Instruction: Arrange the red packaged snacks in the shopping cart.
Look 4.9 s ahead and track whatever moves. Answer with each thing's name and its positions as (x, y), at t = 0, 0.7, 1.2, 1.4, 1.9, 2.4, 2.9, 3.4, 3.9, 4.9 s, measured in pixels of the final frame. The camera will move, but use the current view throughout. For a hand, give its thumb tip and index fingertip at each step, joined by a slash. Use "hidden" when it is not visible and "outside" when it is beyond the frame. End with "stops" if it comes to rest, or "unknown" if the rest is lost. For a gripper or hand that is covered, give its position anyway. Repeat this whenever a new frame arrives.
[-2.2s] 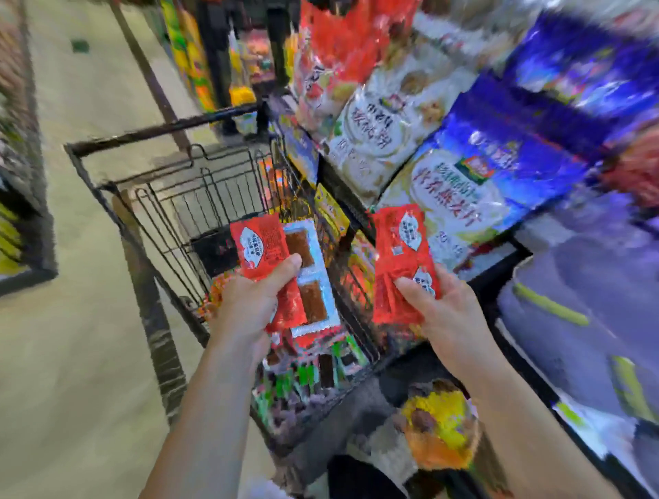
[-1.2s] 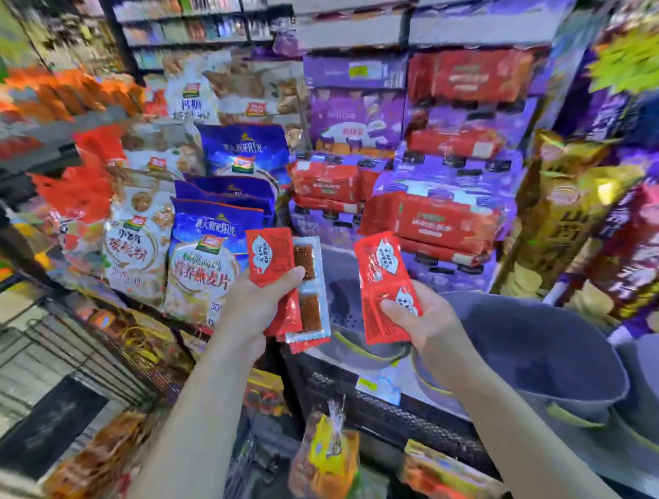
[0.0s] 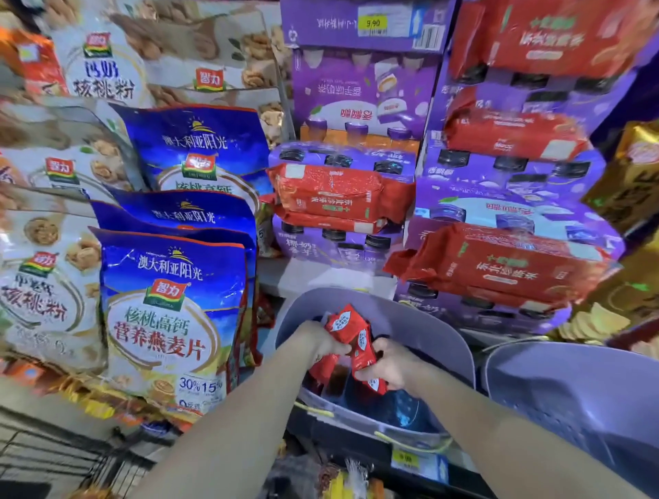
bunch of red snack packets: (329, 355) (323, 369) (335, 374) (335, 374) (335, 374) hidden hidden hidden hidden hidden
red snack packet: (360, 347) (359, 371) (368, 378) (368, 378) (368, 378) hidden hidden hidden hidden hidden
left hand: (352, 351)/(338, 344) (342, 365)/(314, 342) (343, 334)/(323, 308) (305, 364)/(276, 339) outside outside outside outside outside outside
right hand: (353, 378)/(364, 359) (367, 384)/(370, 370) (381, 349)/(385, 314) (363, 355)/(365, 315) outside/(189, 471) outside outside outside outside outside

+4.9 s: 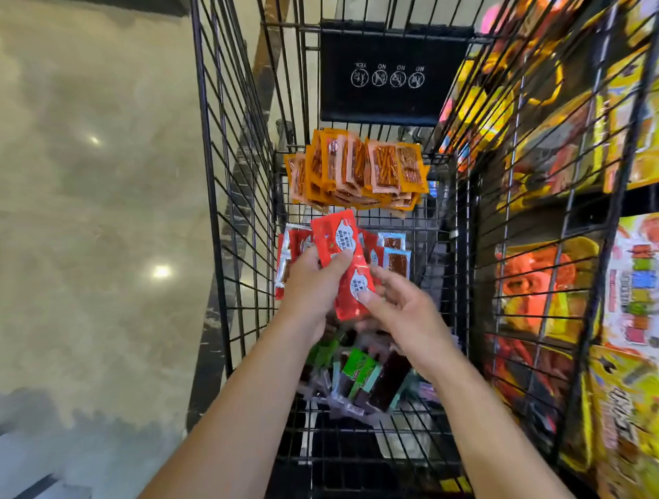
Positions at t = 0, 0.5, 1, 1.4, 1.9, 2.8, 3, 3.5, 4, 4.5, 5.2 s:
red snack packet: (343, 262) (316, 265) (319, 267) (323, 267) (327, 254) (311, 262) (312, 261) (320, 262) (307, 261) (290, 258) (291, 259)
red snack packet with clear back: (396, 268) (398, 275) (401, 282) (432, 277) (357, 285) (336, 279) (338, 280) (337, 281) (316, 278) (299, 275) (299, 277)
red snack packet with clear back: (391, 242) (391, 242) (391, 242) (391, 242) (389, 257) (384, 284) (395, 285) (372, 279) (341, 283) (326, 279) (326, 280)
left hand: (347, 252)/(350, 248) (316, 253)/(313, 251) (320, 257)/(321, 251) (325, 254)/(327, 251) (352, 255)/(344, 250) (330, 257)/(323, 250) (333, 256)/(326, 250) (339, 248)/(326, 244) (346, 267)/(328, 252) (330, 258)/(310, 255) (328, 256)/(308, 253)
right hand: (358, 290)/(362, 264) (376, 280)/(407, 275) (388, 276)/(400, 273) (416, 273)/(420, 264) (344, 278)/(350, 255) (375, 279)/(411, 279) (389, 279)/(405, 278) (369, 275)/(369, 256) (342, 275)/(338, 261) (347, 254)/(378, 255) (376, 262)/(390, 252)

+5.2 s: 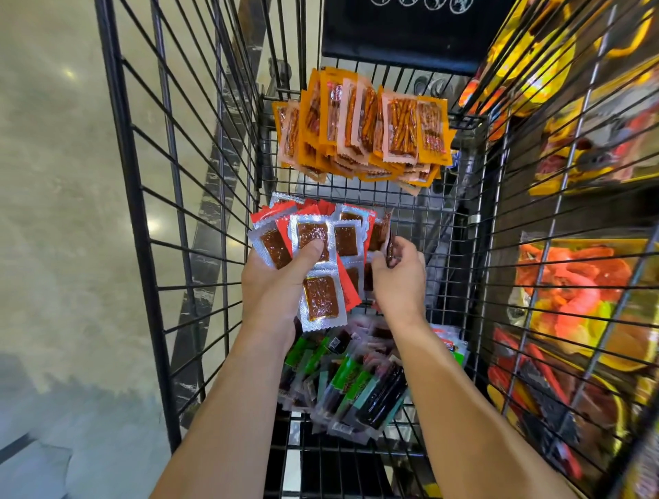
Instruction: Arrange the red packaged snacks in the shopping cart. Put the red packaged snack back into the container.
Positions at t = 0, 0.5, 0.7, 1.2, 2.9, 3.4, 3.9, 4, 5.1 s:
red snack packet: (274, 243) (281, 242) (293, 240) hidden hidden hidden outside outside hidden
red snack packet with clear back: (284, 264) (290, 264) (302, 266) hidden hidden hidden hidden hidden hidden
red snack packet with clear back: (317, 271) (324, 271) (341, 281) hidden hidden hidden hidden hidden hidden
red snack packet with clear back: (383, 247) (417, 261) (452, 281) hidden hidden hidden outside hidden hidden
left hand: (322, 243)/(296, 236) (334, 239)/(300, 230) (358, 249)/(331, 231) unknown
right hand: (380, 249)/(397, 236) (411, 256)/(413, 243) (439, 277)/(448, 248) unknown

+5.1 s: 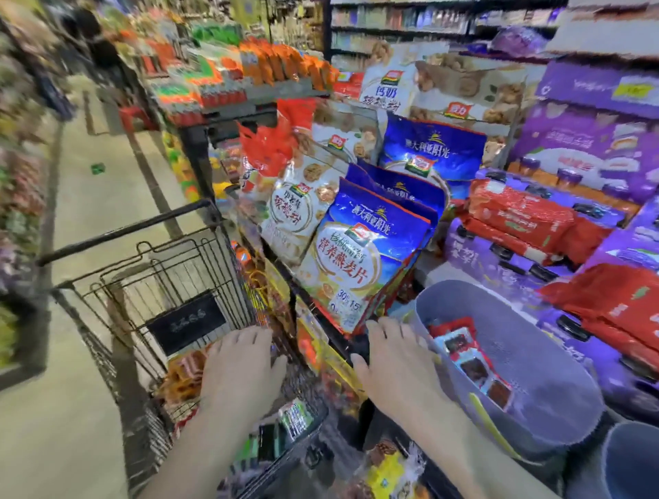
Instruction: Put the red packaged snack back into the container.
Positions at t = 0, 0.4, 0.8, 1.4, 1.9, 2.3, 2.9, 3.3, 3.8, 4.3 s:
red snack packets: hidden (215, 422) (215, 422) (215, 422) (223, 429) (236, 418) (247, 409) (240, 392) (212, 382) (221, 408)
left hand: (288, 348)/(273, 331) (118, 416)/(105, 407) (119, 438)/(106, 433) (142, 419)/(116, 425) (142, 426)/(127, 429) (143, 425)/(129, 428) (141, 423)/(125, 424) (144, 421)/(128, 421) (201, 376)/(192, 388) (218, 404)/(218, 398)
right hand: (352, 349)/(369, 319) (206, 384)/(227, 351) (176, 411)/(197, 386) (206, 407)/(222, 395) (212, 426)/(242, 395) (223, 413)/(242, 401) (237, 398)/(250, 391) (234, 386)/(236, 387) (214, 377)/(214, 383) (215, 396)/(220, 406)

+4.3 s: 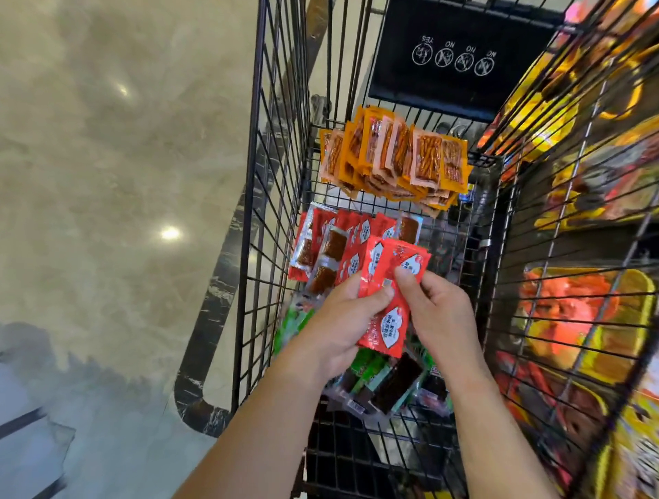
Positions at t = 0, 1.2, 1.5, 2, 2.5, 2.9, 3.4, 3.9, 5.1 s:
red snack packets: (391, 295) (332, 277) (341, 275) (348, 280) (340, 281) (344, 280) (358, 282) (515, 425) hidden
red snack packet with clear back: (408, 235) (406, 252) (387, 266) (324, 276) (316, 277) (320, 276) (329, 282) hidden hidden
pair of red snack packets: hidden (374, 249) (374, 249) (374, 249) (376, 253) (383, 262) (423, 269) hidden hidden
left hand: (394, 288)/(400, 275) (329, 267)/(327, 257) (348, 250)/(332, 246) (341, 271)/(328, 260) (331, 268)/(314, 258) (333, 264)/(310, 255) (346, 276)/(336, 261) (462, 372)/(453, 284) unknown
right hand: (400, 268)/(392, 289) (418, 262)/(409, 252) (396, 284)/(391, 265) (359, 277)/(369, 255) (354, 257)/(399, 262) (376, 268)/(390, 266) (408, 274)/(422, 261) unknown

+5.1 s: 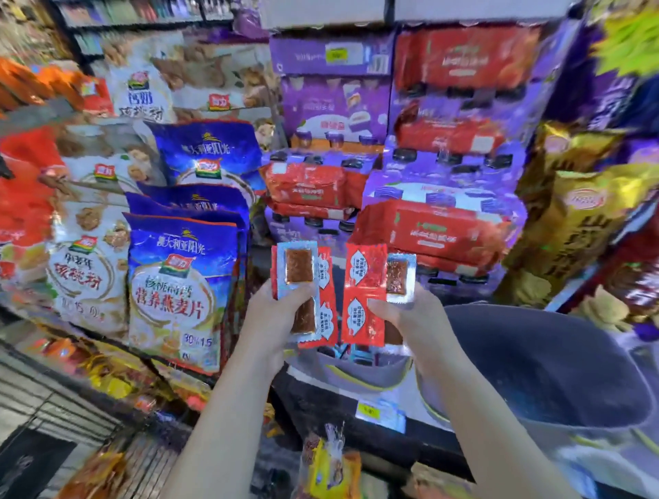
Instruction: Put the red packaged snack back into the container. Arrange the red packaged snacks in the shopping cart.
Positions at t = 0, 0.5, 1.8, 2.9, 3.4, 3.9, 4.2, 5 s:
red snack packets: (323, 296) (324, 313) hidden hidden hidden hidden hidden hidden
red snack packet with clear back: (300, 290) (316, 298) (328, 328) hidden hidden hidden hidden hidden
pair of red snack packets: (375, 294) (351, 304) (349, 332) hidden hidden hidden hidden hidden
left hand: (314, 284)/(309, 277) (326, 302)/(325, 301) (312, 301)/(298, 279) outside outside outside outside outside
right hand: (368, 302)/(370, 283) (346, 312)/(349, 299) (355, 326)/(371, 307) outside outside outside outside outside

